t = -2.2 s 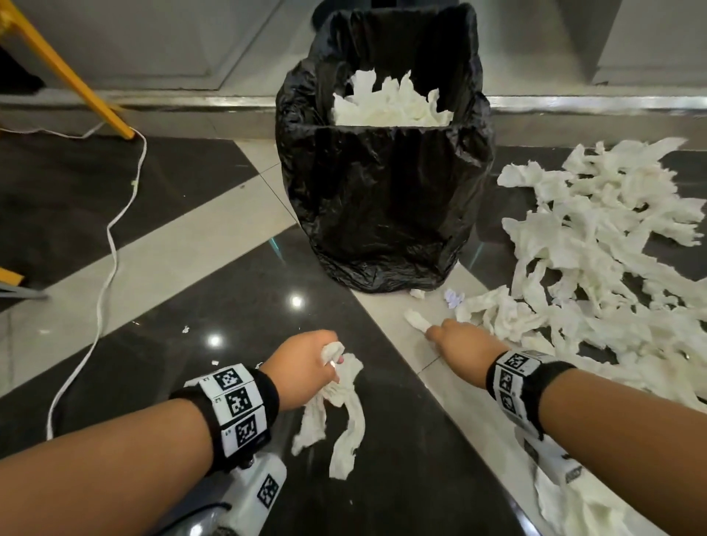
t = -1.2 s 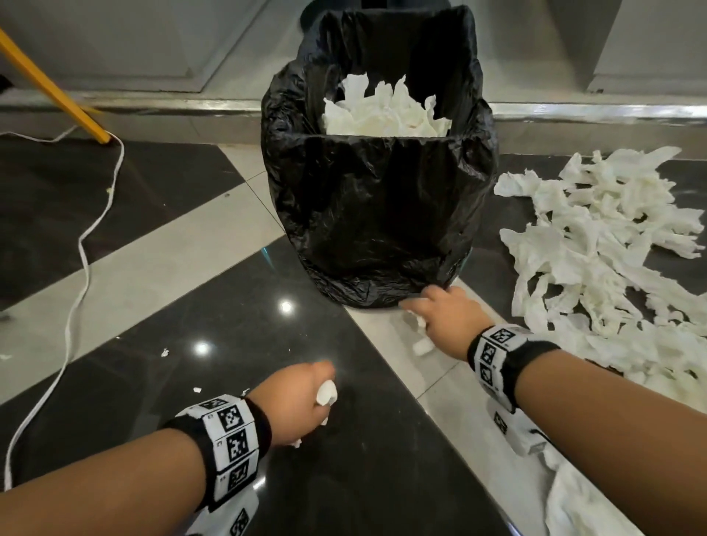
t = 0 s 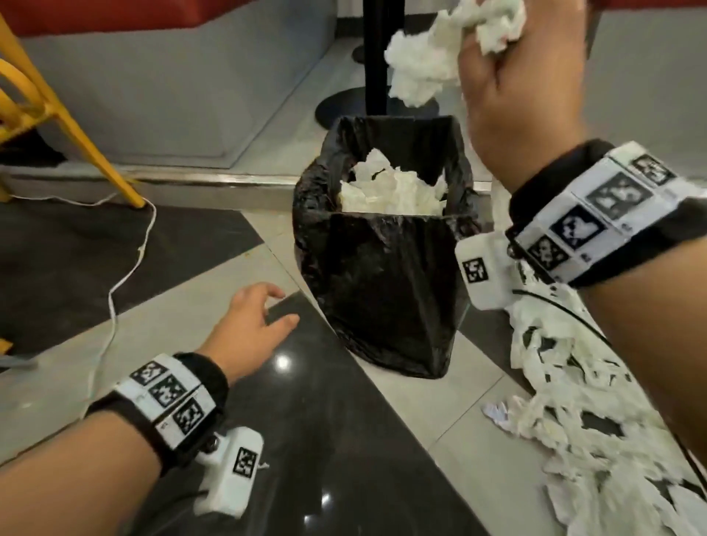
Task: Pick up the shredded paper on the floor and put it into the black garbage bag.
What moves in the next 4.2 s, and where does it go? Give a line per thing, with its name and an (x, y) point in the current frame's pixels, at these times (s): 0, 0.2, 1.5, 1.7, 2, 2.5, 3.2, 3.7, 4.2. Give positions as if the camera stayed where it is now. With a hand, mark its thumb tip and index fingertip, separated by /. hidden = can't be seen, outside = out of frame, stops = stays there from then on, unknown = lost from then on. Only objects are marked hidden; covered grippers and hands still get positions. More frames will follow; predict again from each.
bunch of white shredded paper: (447, 46) (371, 156) hidden hidden hidden hidden hidden hidden hidden
bunch of white shredded paper: hidden hidden (594, 448) (594, 448) (569, 447) (567, 414) (563, 389) (596, 503) (632, 532)
bunch of white shredded paper: hidden hidden outside (635, 532) outside outside (696, 425) (648, 409) outside
left hand: (295, 312)/(287, 295) (275, 329)/(271, 316) outside (590, 514)/(600, 497) (560, 457)/(529, 453) (546, 453)/(574, 420) (543, 395)/(539, 388) (597, 518)/(592, 493) outside/(643, 493)
right hand: (487, 28)/(480, 23) (389, 155)/(395, 123) (695, 522)/(660, 501) outside/(623, 482) (667, 531)/(643, 521) outside (705, 431)/(703, 416) (653, 405)/(644, 381) (690, 369)/outside

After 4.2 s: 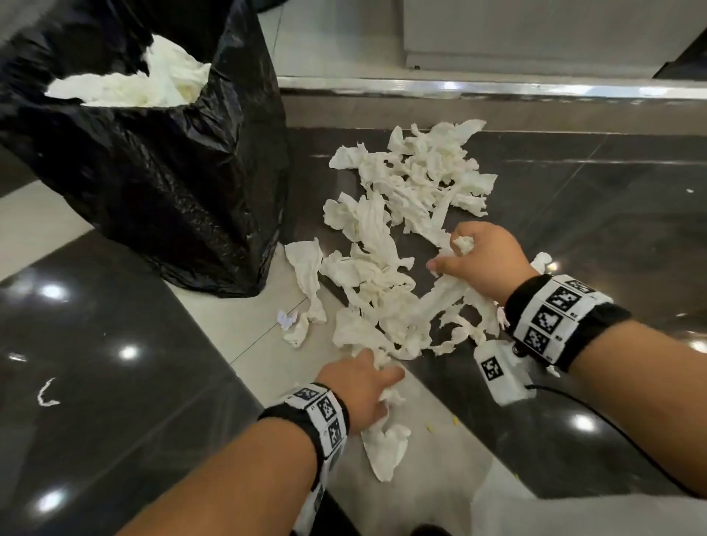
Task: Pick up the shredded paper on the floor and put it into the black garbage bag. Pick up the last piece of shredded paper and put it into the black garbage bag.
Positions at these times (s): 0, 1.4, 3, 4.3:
bunch of white shredded paper: (381, 403) (319, 319) (148, 52) hidden
bunch of white shredded paper: (455, 271) (418, 329) outside hidden
left hand: (388, 408)/(398, 372) (302, 334)/(303, 336) outside/(157, 1) (385, 279)/(400, 252)
right hand: (426, 262)/(454, 257) (441, 337)/(421, 332) outside (515, 265)/(501, 234)

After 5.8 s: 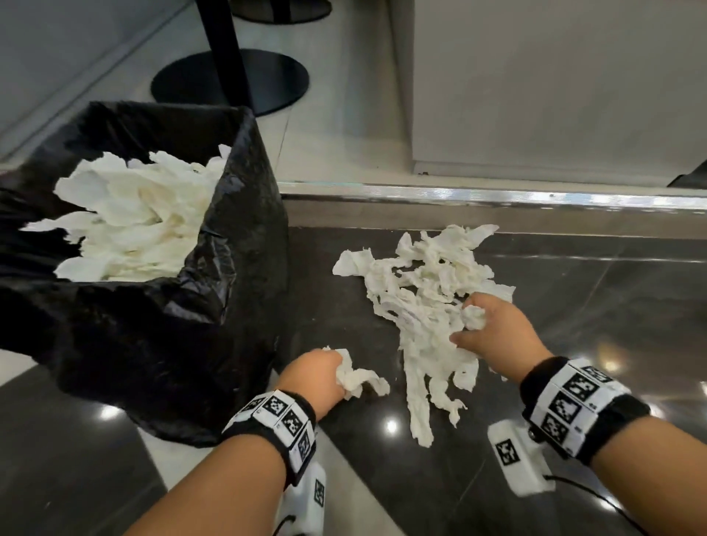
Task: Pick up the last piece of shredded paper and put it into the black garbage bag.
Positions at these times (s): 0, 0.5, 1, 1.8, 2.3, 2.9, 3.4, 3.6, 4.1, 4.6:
bunch of white shredded paper: (353, 376) (336, 408) (317, 413) (333, 385) (333, 380) (317, 348) (114, 185) (134, 201) hidden hidden
bunch of white shredded paper: (455, 337) (423, 395) (432, 365) (419, 380) (407, 397) (399, 370) (432, 232) (374, 60) (140, 170) hidden
left hand: (347, 377)/(339, 372) (331, 395)/(317, 393) (304, 401)/(306, 401) (338, 396)/(312, 392) (319, 378)/(317, 375) (302, 345)/(299, 358) (118, 192)/(77, 109) (113, 243)/(109, 172) outside (276, 172)/(293, 165)
right hand: (451, 333)/(457, 310) (426, 400)/(405, 378) (438, 372)/(426, 366) (408, 380)/(418, 361) (418, 385)/(402, 374) (412, 372)/(401, 364) (424, 237)/(432, 238) (380, 63)/(369, 45) (105, 110)/(139, 96) (456, 266)/(452, 256)

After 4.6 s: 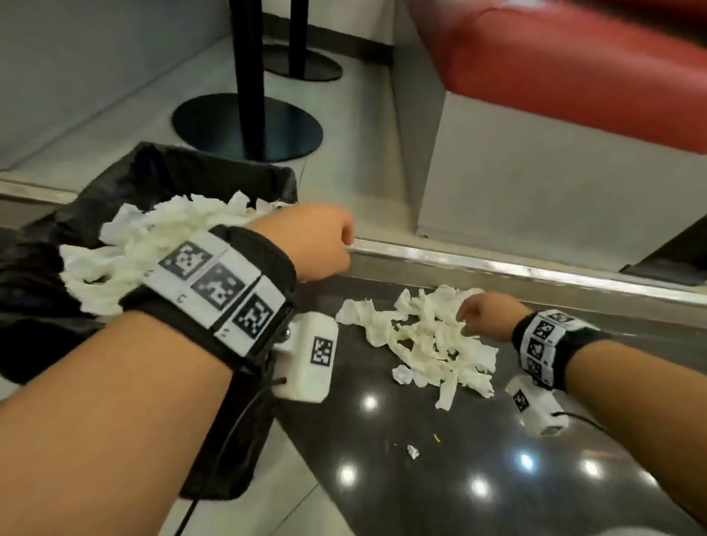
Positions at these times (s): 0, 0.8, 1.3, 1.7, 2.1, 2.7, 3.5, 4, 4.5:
bunch of white shredded paper: (381, 324) (381, 324) (381, 324) (381, 324) (403, 358) (393, 366) (366, 358) (360, 390) (370, 381)
bunch of white shredded paper: (447, 337) (434, 334) (427, 340) (435, 342) (493, 310) (421, 421) (411, 459) (403, 327) (402, 321)
left hand: (340, 248)/(352, 241) outside/(268, 518) (276, 497)/(287, 496) (405, 381)/(385, 342) (389, 376)/(388, 375) (394, 405)/(397, 387) (352, 359)/(358, 364) (347, 388)/(342, 386) (363, 375)/(357, 378)
right hand: (462, 333)/(458, 322) (455, 347)/(442, 330) (440, 341)/(429, 334) (438, 340)/(438, 331) (487, 294)/(487, 295) (432, 414)/(413, 398) (418, 450)/(398, 440) (413, 328)/(402, 302) (403, 322)/(413, 324)

